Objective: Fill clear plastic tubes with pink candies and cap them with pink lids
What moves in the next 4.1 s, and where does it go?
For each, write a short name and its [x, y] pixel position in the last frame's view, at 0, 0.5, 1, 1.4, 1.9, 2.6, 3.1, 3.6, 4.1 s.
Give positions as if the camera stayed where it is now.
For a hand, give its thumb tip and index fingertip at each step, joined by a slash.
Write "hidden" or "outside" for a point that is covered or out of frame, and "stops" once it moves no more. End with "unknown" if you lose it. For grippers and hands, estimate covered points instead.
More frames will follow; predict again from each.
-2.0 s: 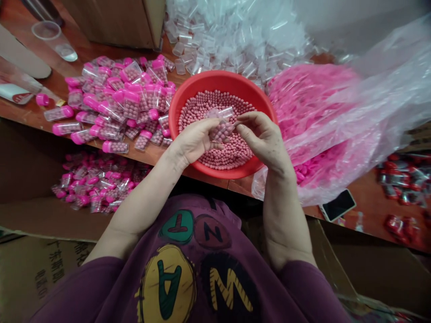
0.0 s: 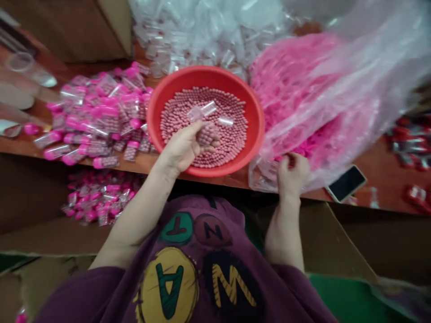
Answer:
clear plastic tube of pink candies: [207, 135] [207, 144] [201, 133] [199, 133] [201, 134] [207, 125] [201, 128] [202, 130] [201, 134]
pink plastic lid: hidden hidden hidden hidden [293, 157] [213, 114] [208, 121] [210, 124] [207, 128]
left hand: [203, 114]/[211, 123] [210, 117]/[219, 130] [204, 115]/[208, 121] [202, 123]/[203, 114] [207, 127]/[206, 122] [206, 122]/[209, 118] [209, 123]/[210, 121] [214, 127]/[212, 125] [212, 132]/[212, 131]
right hand: [282, 154]/[280, 152] [217, 141]/[213, 139] [279, 139]/[275, 128] [279, 159]/[277, 154] [289, 160]/[293, 148] [216, 120]/[211, 110] [209, 125]/[200, 116] [212, 132]/[206, 116] [211, 136]/[203, 124]

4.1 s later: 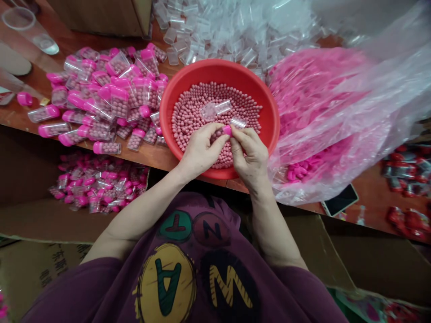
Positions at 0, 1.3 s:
pink plastic lid: [227, 130] [222, 121]
left hand: [231, 135]/[231, 134] [230, 124]/[229, 123]
right hand: [230, 139]/[222, 125] [212, 139]/[220, 111]

